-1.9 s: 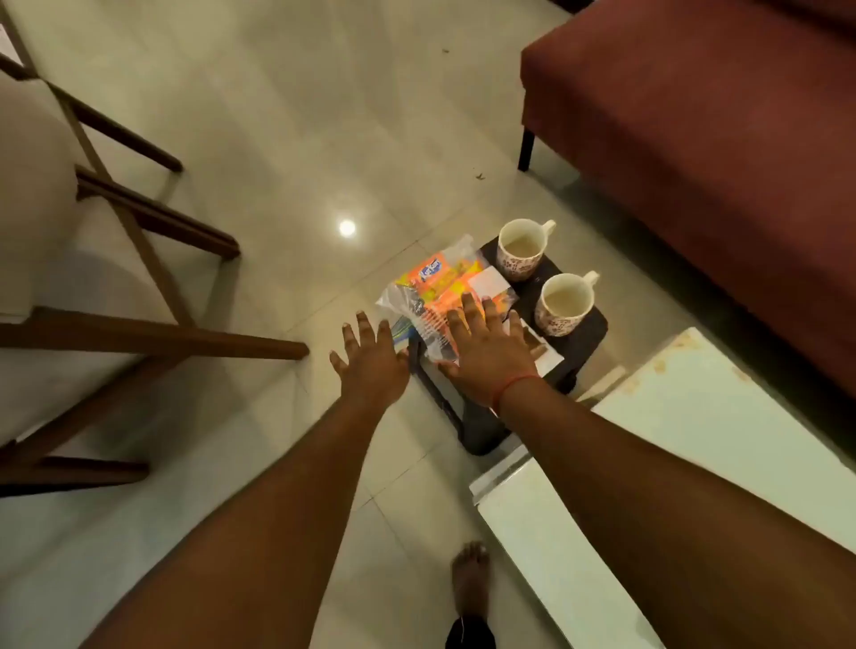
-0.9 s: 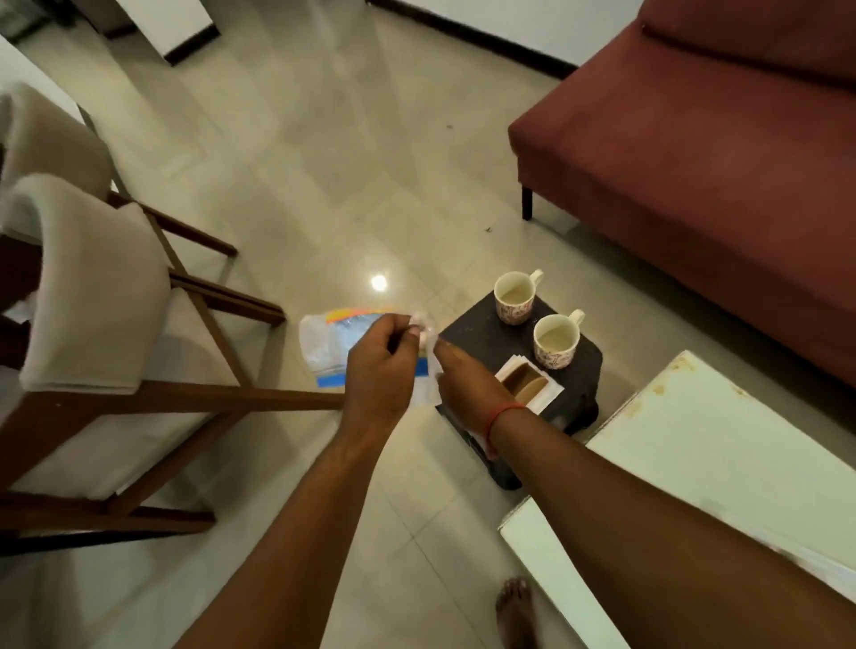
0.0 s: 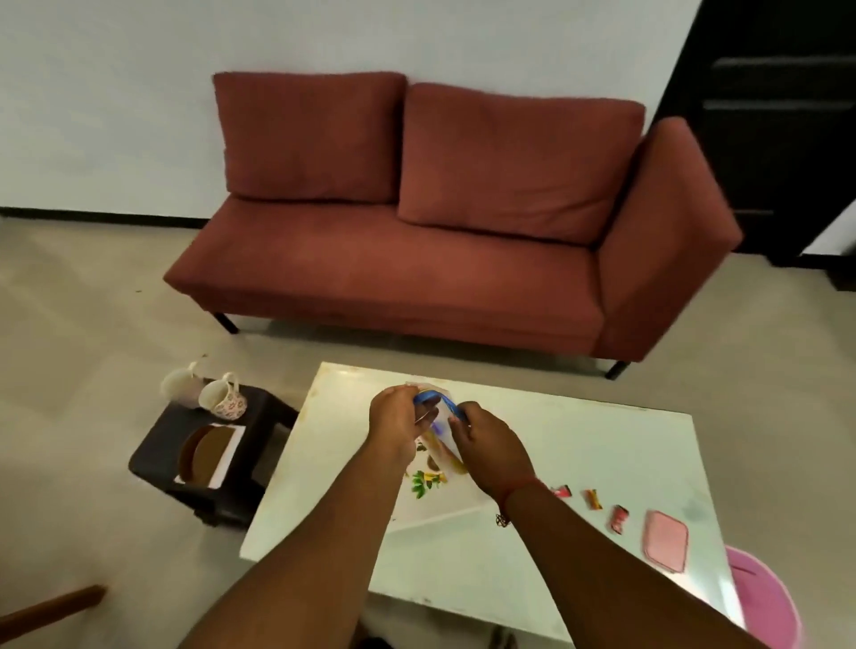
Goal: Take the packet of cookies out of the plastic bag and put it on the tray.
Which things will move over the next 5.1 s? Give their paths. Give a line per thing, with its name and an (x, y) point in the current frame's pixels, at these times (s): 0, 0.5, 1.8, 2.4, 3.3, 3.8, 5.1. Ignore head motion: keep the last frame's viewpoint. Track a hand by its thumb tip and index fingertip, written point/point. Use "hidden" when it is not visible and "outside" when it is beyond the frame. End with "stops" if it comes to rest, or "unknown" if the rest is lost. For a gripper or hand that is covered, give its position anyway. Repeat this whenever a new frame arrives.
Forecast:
clear zip bag with blue seal: (439, 431) (386, 424) (435, 414) (428, 412) (394, 410) (418, 422) (317, 434)
orange Kurkure snack packet: hidden hidden hidden hidden hidden (421, 427) (458, 435)
left hand: (419, 391)/(422, 393) (346, 375)/(371, 387) (432, 383)/(447, 384) (418, 376)/(429, 376) (376, 360)/(382, 358) (382, 370)/(384, 373) (279, 413)/(280, 416)
right hand: (453, 414)/(454, 419) (407, 395)/(408, 392) (447, 389)/(433, 381) (447, 384)/(435, 369) (418, 405)/(410, 397) (430, 422)/(436, 425) (454, 406)/(447, 407)

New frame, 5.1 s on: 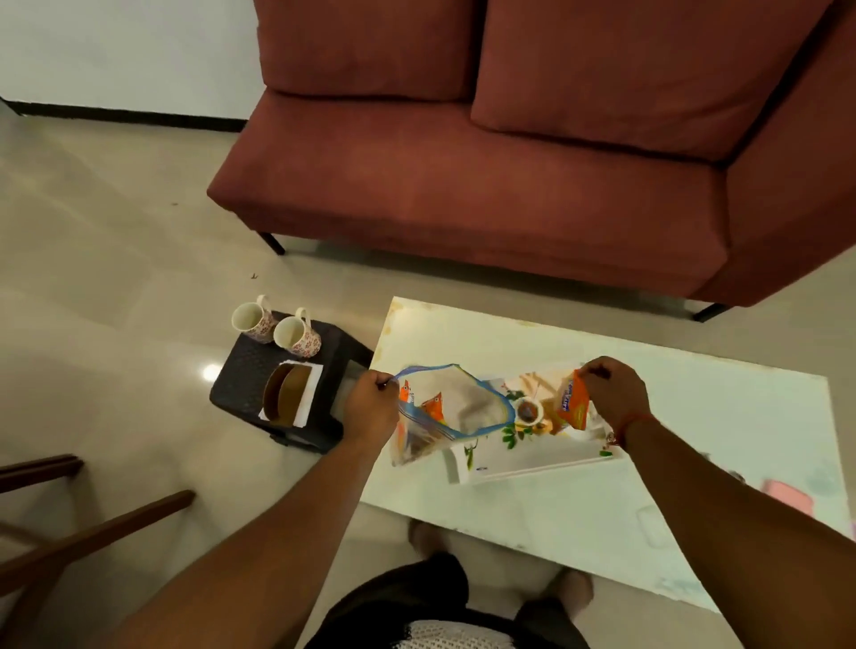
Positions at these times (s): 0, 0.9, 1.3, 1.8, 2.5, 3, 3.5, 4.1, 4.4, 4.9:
clear zip bag with blue seal: (441, 408) (490, 427) (623, 430) (618, 421) (416, 416) (416, 406) (554, 434) (704, 451) (634, 434) (441, 410)
orange Kurkure snack packet: (572, 400) (531, 406) hidden hidden (514, 398) stops
orange Kurkure snack packet: hidden hidden (563, 403) (563, 395) (549, 405) (500, 436) stops
orange Kurkure snack packet: hidden hidden hidden hidden (432, 428) (432, 428) (556, 452) (693, 478) (645, 436) (560, 365)
left hand: (392, 380)/(395, 385) (435, 396)/(439, 402) (562, 389)/(570, 392) (548, 383)/(550, 382) (365, 405)/(364, 399) (359, 405)/(363, 400) (497, 407)/(501, 406) (635, 406)/(635, 404) (556, 405)/(559, 402) (386, 403)/(388, 397)
right hand: (587, 377)/(578, 376) (569, 429)/(560, 425) (561, 436)/(554, 428) (572, 426)/(573, 420) (581, 413)/(569, 397) (533, 430)/(528, 416) (553, 422)/(542, 418) (663, 424)/(660, 419) (627, 395)/(608, 386) (593, 355)/(585, 346)

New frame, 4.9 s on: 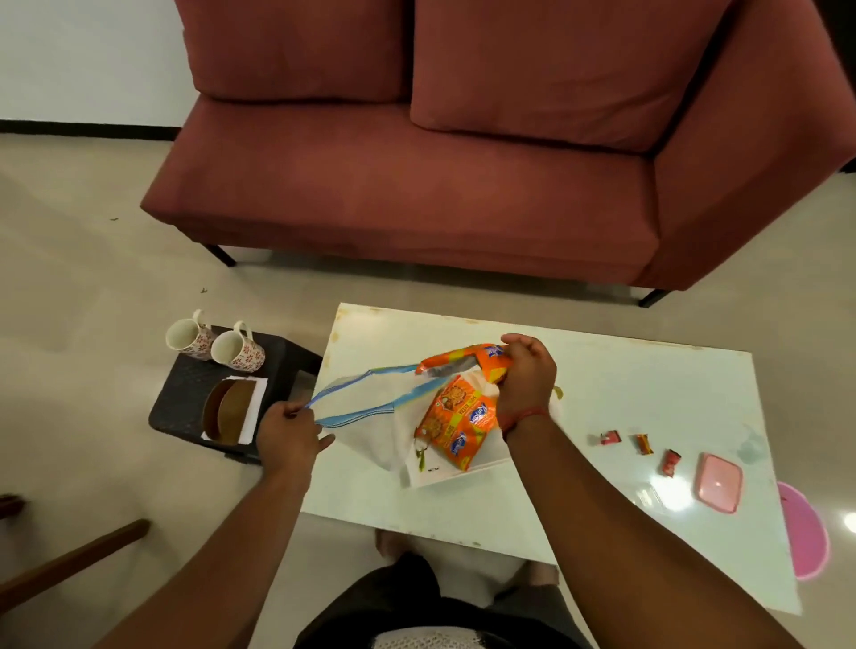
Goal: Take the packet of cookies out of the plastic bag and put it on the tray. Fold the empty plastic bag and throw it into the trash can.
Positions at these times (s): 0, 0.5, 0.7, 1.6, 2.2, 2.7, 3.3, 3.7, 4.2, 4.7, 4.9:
clear zip bag with blue seal: (368, 415) (325, 390) (334, 396) (491, 379) (502, 381) (497, 307) (503, 274) (526, 283) (522, 265) (536, 262) (509, 279)
orange Kurkure snack packet: (468, 361) (450, 393) (453, 390) (479, 401) stops
left hand: (308, 413)/(311, 406) (266, 403)/(268, 396) (275, 403)/(275, 397) (463, 381)/(464, 385) (443, 305)/(435, 310) (415, 285)/(418, 283) (424, 253)/(406, 273) (383, 235)/(452, 244) (430, 236)/(414, 243) (430, 251)/(423, 204) (412, 234)/(407, 219)
right hand: (510, 348)/(501, 340) (463, 384)/(463, 373) (439, 398)/(448, 388) (535, 389)/(517, 364) (560, 366)/(549, 358) (649, 264)/(663, 222) (620, 308)/(620, 309) (616, 281)/(609, 274) (634, 265)/(657, 257) (666, 238)/(683, 160) (654, 244)/(633, 229)

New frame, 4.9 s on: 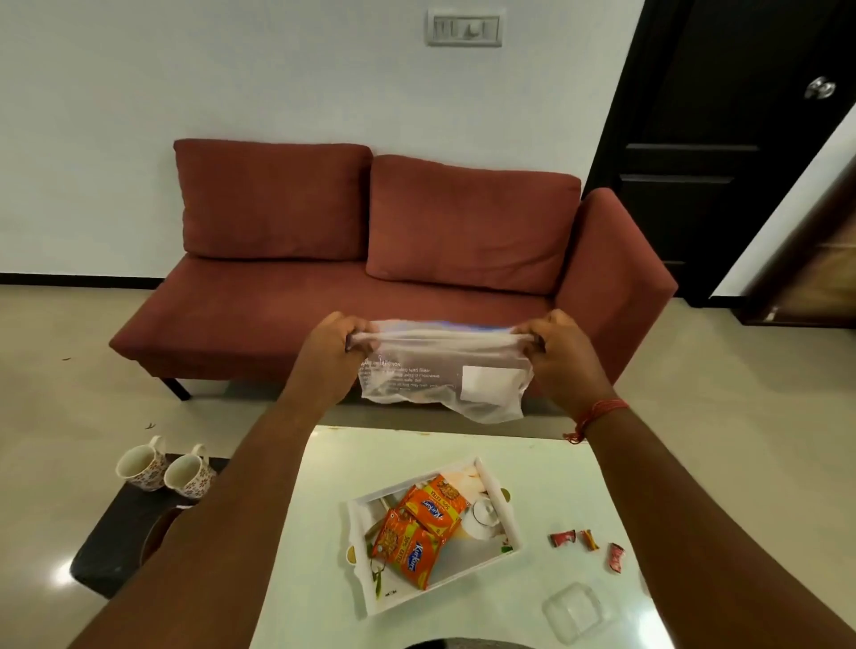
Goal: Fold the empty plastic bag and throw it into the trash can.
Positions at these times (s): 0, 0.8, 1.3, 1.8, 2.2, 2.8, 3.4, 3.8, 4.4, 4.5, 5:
clear zip bag with blue seal: (441, 368) (452, 344) (452, 344) (457, 358) (490, 380) (550, 377) (622, 443) (765, 458) (799, 590) (784, 597) (770, 602)
left hand: (374, 341)/(370, 331) (432, 330)/(432, 338) (418, 314)/(419, 313) (399, 341)/(421, 338) (454, 378)/(459, 359) (535, 391)/(527, 367) (590, 447)/(592, 416) (733, 494)/(728, 467) (772, 563)/(732, 519) (763, 568)/(726, 525) (751, 589)/(712, 544)
right hand: (527, 341)/(514, 333) (476, 329)/(468, 325) (497, 342)/(480, 325) (472, 362)/(472, 343) (511, 379)/(490, 356) (530, 402)/(531, 344) (608, 452)/(597, 423) (759, 482)/(737, 467) (778, 610)/(770, 614) (763, 616)/(759, 622) (739, 618)/(739, 613)

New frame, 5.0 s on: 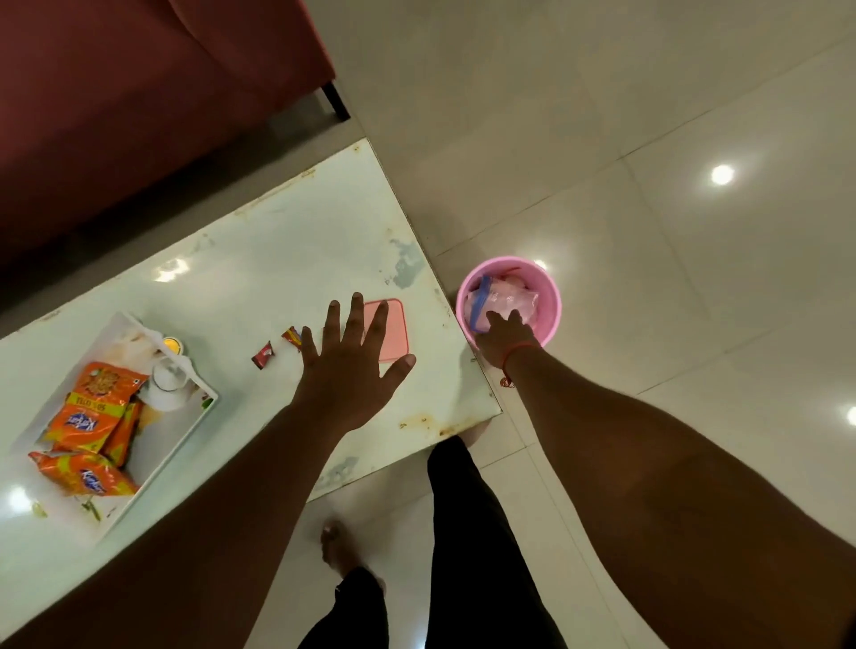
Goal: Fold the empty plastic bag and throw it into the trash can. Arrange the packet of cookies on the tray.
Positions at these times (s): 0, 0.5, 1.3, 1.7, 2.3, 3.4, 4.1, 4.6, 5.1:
clear zip bag with blue seal: (503, 301) (447, 437) hidden hidden hidden hidden hidden hidden hidden
orange Kurkure snack packet: (122, 435) (122, 435) (122, 435) (122, 435) (122, 435) (122, 435) (102, 416) (72, 424) (125, 406)
orange Kurkure snack packet: (95, 407) (95, 407) (95, 407) (95, 407) (72, 405) (101, 353) (76, 364) stops
left hand: (409, 356)/(379, 301) (194, 515)/(154, 432) outside outside (32, 497)/(18, 465) (115, 415)/(97, 381) (69, 459)/(73, 430) (51, 464)/(51, 440) (153, 428)/(161, 409)
right hand: (475, 333)/(488, 317) (273, 442)/(324, 370) outside outside (48, 464)/(52, 441) (111, 334)/(109, 325) (108, 437)/(130, 424) (81, 413)/(81, 403) (157, 367)/(163, 357)

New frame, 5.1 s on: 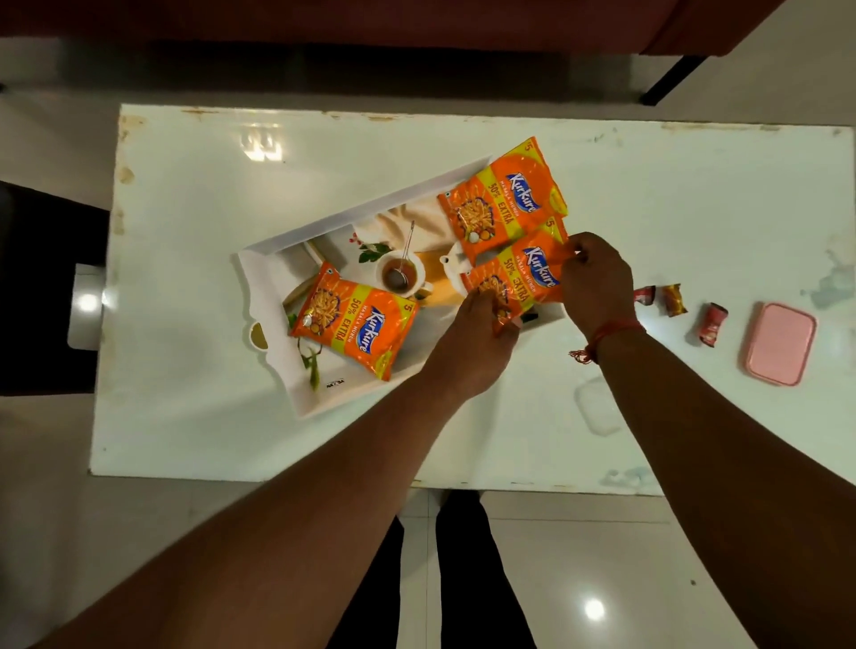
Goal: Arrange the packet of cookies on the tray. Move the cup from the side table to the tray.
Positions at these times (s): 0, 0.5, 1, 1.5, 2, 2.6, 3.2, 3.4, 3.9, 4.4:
orange Kurkure snack packet: (519, 274) (529, 277) (518, 296) stops
orange Kurkure snack packet: (354, 321) (354, 321) (364, 315) (462, 254) (475, 248) (476, 241) (485, 257) stops
left hand: (518, 318)/(502, 298) (492, 319)/(487, 286) (355, 326)/(344, 292) (448, 311)/(436, 253) (463, 307)/(455, 248) (474, 306)/(462, 244) (371, 321)/(343, 274) (300, 307)/(275, 259) outside outside
right hand: (572, 250)/(561, 241) (589, 264)/(597, 232) (391, 324)/(389, 321) (503, 227)/(499, 213) (523, 228)/(524, 207) (529, 216)/(531, 181) (409, 329)/(426, 275) (336, 318)/(356, 253) (5, 247)/(41, 184) outside

